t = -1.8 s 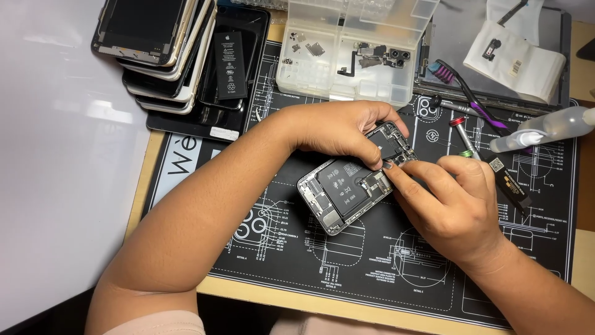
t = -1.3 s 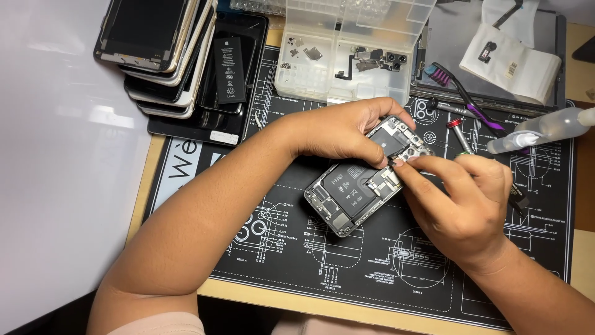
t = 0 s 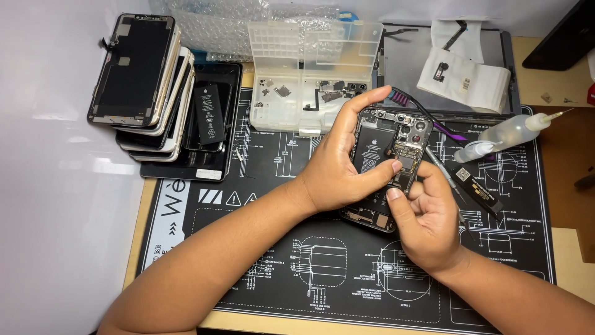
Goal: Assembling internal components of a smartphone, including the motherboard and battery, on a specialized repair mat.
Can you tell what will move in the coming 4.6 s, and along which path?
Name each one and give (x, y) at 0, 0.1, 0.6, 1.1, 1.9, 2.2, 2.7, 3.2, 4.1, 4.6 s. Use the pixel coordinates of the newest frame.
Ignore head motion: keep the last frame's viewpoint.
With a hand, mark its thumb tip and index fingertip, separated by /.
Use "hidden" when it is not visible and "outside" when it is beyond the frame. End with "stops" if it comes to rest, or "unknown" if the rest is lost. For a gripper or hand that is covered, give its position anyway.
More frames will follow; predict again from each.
opened smartphone chassis: (387, 168) (387, 169) (394, 162) (397, 164) (407, 178) (408, 179) (408, 179) (406, 174) (403, 178) (403, 185)
left hand: (395, 161)/(387, 92) (397, 162)/(384, 87) (399, 158)/(384, 109) (393, 157)/(389, 116) (401, 177)/(411, 131) (400, 179)/(409, 131) (402, 149)/(402, 137) (403, 151)/(411, 138) (405, 153)/(406, 145) (406, 159)/(406, 151)
right hand: (392, 193)/(395, 165) (393, 193)/(396, 167) (393, 194)/(404, 159) (395, 195)/(410, 160) (414, 180)/(419, 153) (417, 176)/(419, 151) (416, 179)/(420, 153) (409, 180)/(415, 154) (413, 179)/(416, 154) (419, 177)/(416, 157)

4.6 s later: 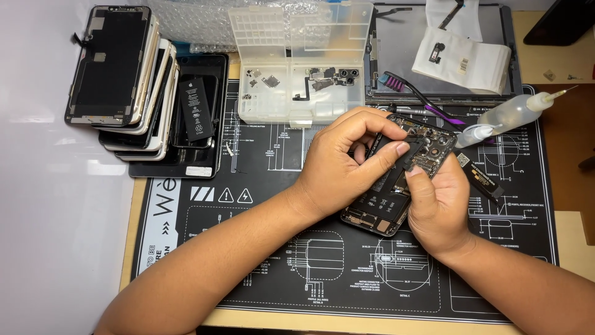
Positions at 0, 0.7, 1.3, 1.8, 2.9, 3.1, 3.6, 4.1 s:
left hand: (400, 146)/(399, 137) (402, 163)/(398, 128) (401, 158)/(397, 126) (401, 157)/(397, 127) (391, 133)/(387, 124) (395, 135)/(389, 125) (392, 133)/(390, 133) (398, 140)/(397, 135)

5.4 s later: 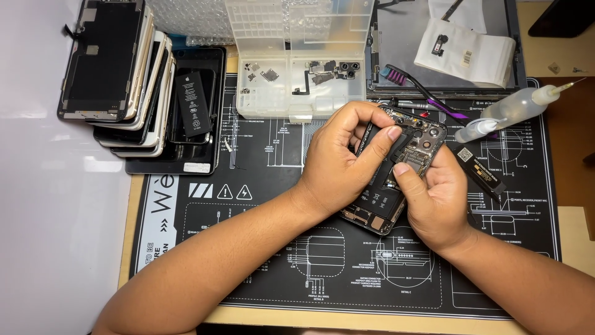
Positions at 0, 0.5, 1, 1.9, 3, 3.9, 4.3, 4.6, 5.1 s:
left hand: (394, 131)/(388, 126) (393, 130)/(388, 126) (393, 131)/(388, 126) (394, 134)/(388, 130) (392, 133)/(386, 132) (402, 147)/(384, 140) (397, 146)/(387, 145) (397, 144)/(389, 146) (397, 141)/(373, 103)

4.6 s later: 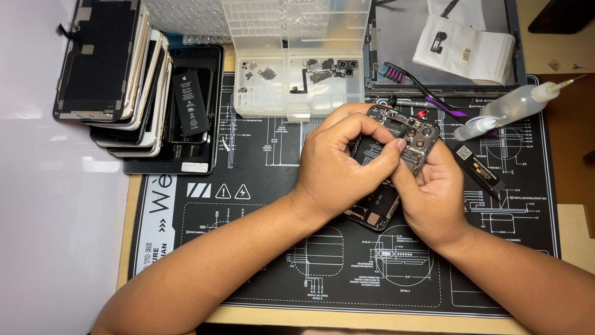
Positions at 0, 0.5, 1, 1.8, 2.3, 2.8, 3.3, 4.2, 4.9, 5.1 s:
left hand: (396, 142)/(388, 144) (396, 140)/(371, 101) (398, 139)/(392, 109) (399, 139)/(394, 111) (400, 142)/(394, 112) (403, 149)/(395, 119) (405, 153)/(397, 122) (397, 158)/(397, 101) (395, 154)/(397, 93) (392, 152)/(396, 92)
right hand: (394, 157)/(395, 136) (395, 162)/(398, 134) (395, 165)/(399, 132) (395, 168)/(400, 137) (401, 166)/(403, 138) (406, 170)/(406, 142) (407, 169)/(405, 139) (417, 160)/(403, 129) (403, 158)/(400, 142) (404, 158)/(400, 141)

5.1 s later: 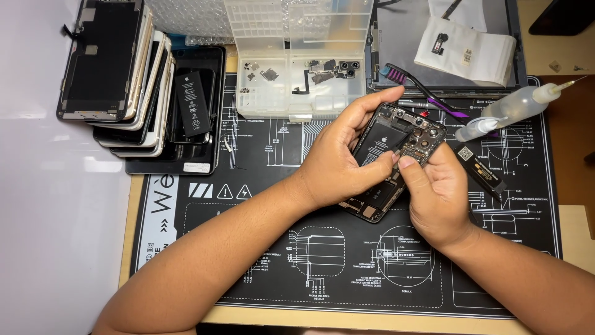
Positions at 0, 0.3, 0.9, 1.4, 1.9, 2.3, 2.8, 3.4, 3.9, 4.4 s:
left hand: (393, 153)/(398, 93) (393, 158)/(402, 95) (391, 157)/(400, 91) (390, 161)/(403, 94) (383, 126)/(370, 113) (396, 144)/(404, 137) (397, 143)/(410, 141) (401, 149)/(400, 140) (398, 155)/(380, 124) (399, 154)/(376, 127)
right hand: (406, 159)/(401, 142) (408, 160)/(404, 146) (410, 162)/(400, 139) (411, 159)/(406, 146) (412, 159)/(400, 136) (422, 154)/(410, 134) (424, 147)/(408, 130) (432, 155)/(433, 172) (412, 159)/(405, 145) (411, 160)/(405, 145)

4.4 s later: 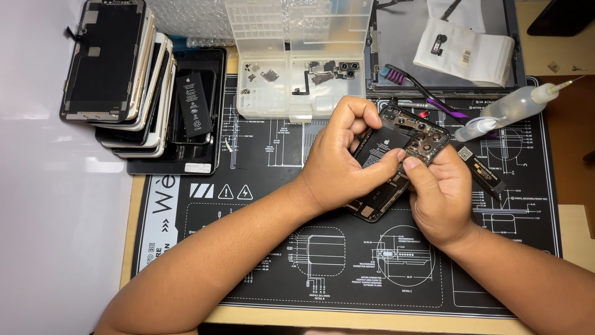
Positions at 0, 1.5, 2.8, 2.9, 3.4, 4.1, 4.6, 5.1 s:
opened smartphone chassis: (393, 162) (397, 171) (387, 175) (386, 175) (386, 175) (388, 172) (392, 172) (399, 165)
left hand: (398, 153)/(376, 126) (386, 147)/(388, 121) (390, 139)/(383, 124) (392, 141)/(383, 124) (404, 156)/(383, 119) (384, 142)/(385, 110) (404, 157)/(390, 115) (411, 149)/(389, 126)
right hand: (411, 160)/(404, 145) (413, 158)/(408, 140) (423, 161)/(427, 128) (422, 162)/(430, 127) (426, 161)/(430, 128) (418, 156)/(429, 125) (416, 154)/(437, 115) (424, 145)/(445, 119)

